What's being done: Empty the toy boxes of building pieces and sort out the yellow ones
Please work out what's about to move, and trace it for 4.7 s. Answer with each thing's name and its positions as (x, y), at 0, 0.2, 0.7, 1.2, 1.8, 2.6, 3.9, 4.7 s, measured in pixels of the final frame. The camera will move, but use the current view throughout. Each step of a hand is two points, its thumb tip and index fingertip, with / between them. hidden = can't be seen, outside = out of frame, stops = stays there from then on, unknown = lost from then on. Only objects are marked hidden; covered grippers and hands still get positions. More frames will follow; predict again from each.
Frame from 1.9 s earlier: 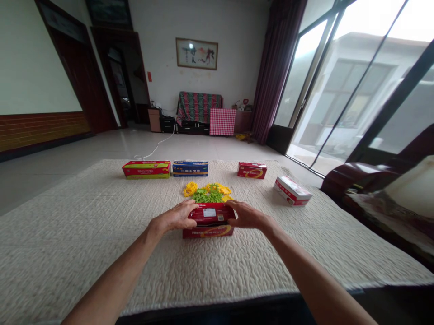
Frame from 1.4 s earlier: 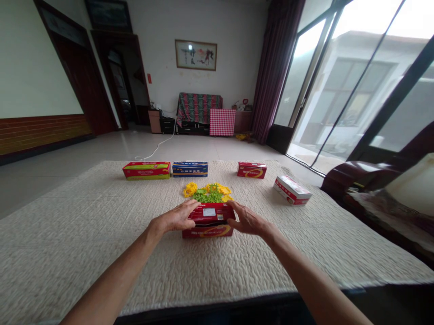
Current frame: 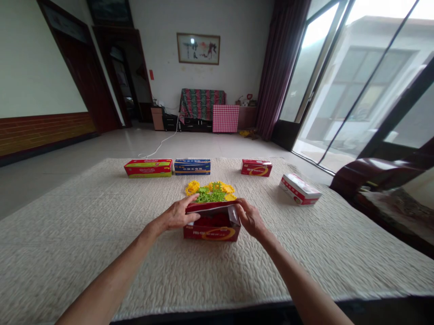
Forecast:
red cardboard box with yellow swirl: (212, 224) (212, 222) (212, 224) (212, 223) (212, 224) (211, 216) (212, 170) (211, 172)
bunch of red building pieces: (214, 220) (214, 220) (214, 220) (214, 220) (214, 220) (213, 217) (212, 183) (205, 222)
left hand: (197, 216)/(199, 196) (194, 194)/(192, 184) (196, 198)/(195, 204) (194, 204)/(195, 198) (194, 204)/(188, 209) (187, 205)/(196, 197) (192, 173)/(194, 163) (190, 177)/(191, 167)
right hand: (237, 205)/(233, 204) (239, 197)/(234, 205) (235, 204)/(234, 199) (236, 215)/(232, 203) (234, 214)/(238, 208) (238, 215)/(231, 198) (230, 181)/(230, 171) (229, 180)/(227, 171)

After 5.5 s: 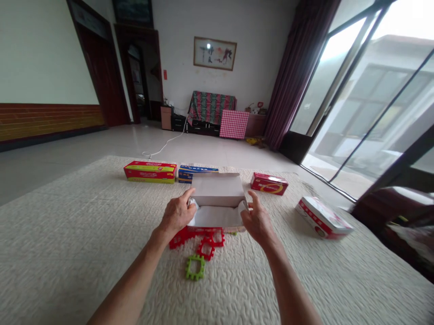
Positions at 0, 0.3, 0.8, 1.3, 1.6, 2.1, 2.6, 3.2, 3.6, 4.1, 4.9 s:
red cardboard box with yellow swirl: (218, 208) (216, 229) (208, 272) (209, 246) (211, 231) (214, 234) (215, 239) stops
left hand: (190, 203)/(193, 190) (188, 220)/(191, 204) (170, 257)/(177, 234) (181, 232)/(186, 218) (187, 218)/(188, 206) (183, 215)/(182, 204) (191, 223)/(192, 207) (193, 221)/(192, 207) (181, 215)/(188, 212) (190, 225)/(194, 220) (188, 229)/(195, 223)
right hand: (245, 212)/(247, 192) (248, 232)/(245, 212) (248, 273)/(240, 243) (242, 250)/(238, 229) (238, 230)/(237, 216) (249, 226)/(255, 213) (242, 229)/(244, 214) (237, 231)/(239, 216) (238, 235)/(237, 229) (238, 240)/(235, 235) (244, 243)/(237, 241)

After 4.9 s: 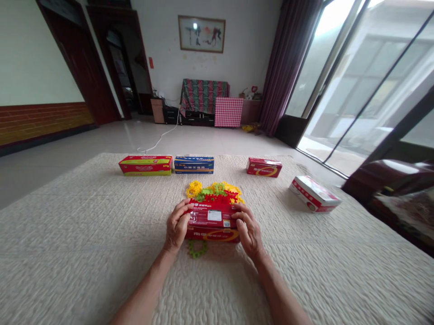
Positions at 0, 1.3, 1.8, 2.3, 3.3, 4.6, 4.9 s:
red cardboard box with yellow swirl: (213, 222) (233, 172) (234, 170) (235, 167) stops
blue cardboard box: (194, 164) (194, 164) (194, 164) (194, 164) (194, 164) (197, 160) (195, 178)
left hand: (187, 213)/(193, 208) (227, 177)/(233, 168) (224, 171)/(231, 168) (225, 169)/(230, 167) (217, 160)/(221, 158) (193, 161)/(195, 162) (190, 178)/(193, 181)
right hand: (240, 220)/(234, 220) (238, 177)/(236, 170) (244, 176)/(240, 168) (243, 182)/(239, 174) (241, 180)/(238, 176) (210, 163)/(207, 161) (214, 183)/(209, 179)

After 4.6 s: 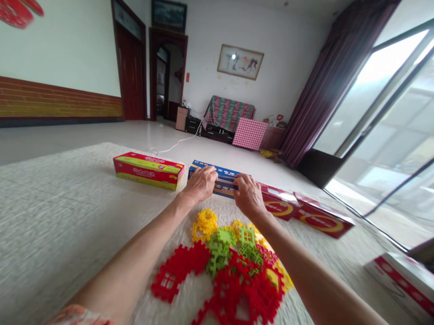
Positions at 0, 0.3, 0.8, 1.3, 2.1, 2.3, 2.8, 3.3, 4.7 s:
blue cardboard box: (220, 181) (220, 220) hidden hidden (206, 311) outside (205, 314) (203, 315) (211, 300)
left hand: (213, 180)/(216, 182) (209, 217)/(214, 223) unknown
right hand: (237, 189)/(233, 185) (254, 239)/(246, 229) unknown

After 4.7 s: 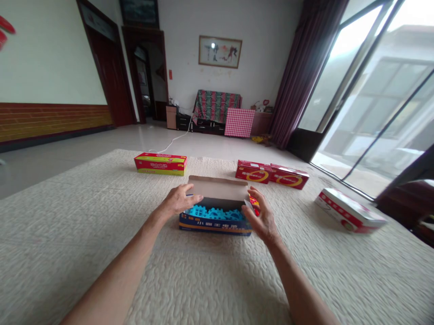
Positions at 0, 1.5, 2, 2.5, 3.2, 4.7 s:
blue cardboard box: (216, 212) (215, 211) (215, 190) (223, 179) stops
bunch of blue building pieces: (215, 214) (214, 213) (214, 200) (219, 188) (219, 202) (219, 234)
left hand: (200, 196)/(194, 187) (183, 208)/(188, 189) (180, 191)/(190, 173) (190, 177)/(199, 161) (194, 174)/(199, 161) (192, 173)/(197, 159)
right hand: (245, 206)/(247, 192) (252, 207)/(242, 197) (244, 192)/(247, 187) (251, 184)/(252, 176) (251, 180)/(252, 183) (251, 180)/(252, 182)

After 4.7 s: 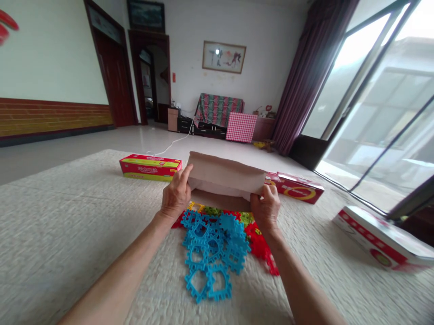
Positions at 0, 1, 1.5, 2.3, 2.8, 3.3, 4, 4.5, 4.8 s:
blue cardboard box: (223, 187) (184, 298) (153, 238) (157, 256) (161, 252) (156, 264) (152, 265) (155, 264) (153, 267)
left hand: (183, 182)/(190, 164) (110, 273)/(141, 231) (99, 226)/(122, 201) (104, 239)/(117, 212) (108, 238)/(127, 224) (104, 230)/(121, 218) (105, 229)/(122, 221) (109, 228)/(124, 222) (103, 232)/(125, 222)
right hand: (256, 192)/(257, 195) (257, 298)/(258, 308) (207, 230)/(208, 218) (208, 244)/(200, 220) (205, 234)/(224, 203) (203, 247)/(207, 234) (201, 256)/(204, 247) (202, 261)/(203, 253) (200, 268)/(201, 265)

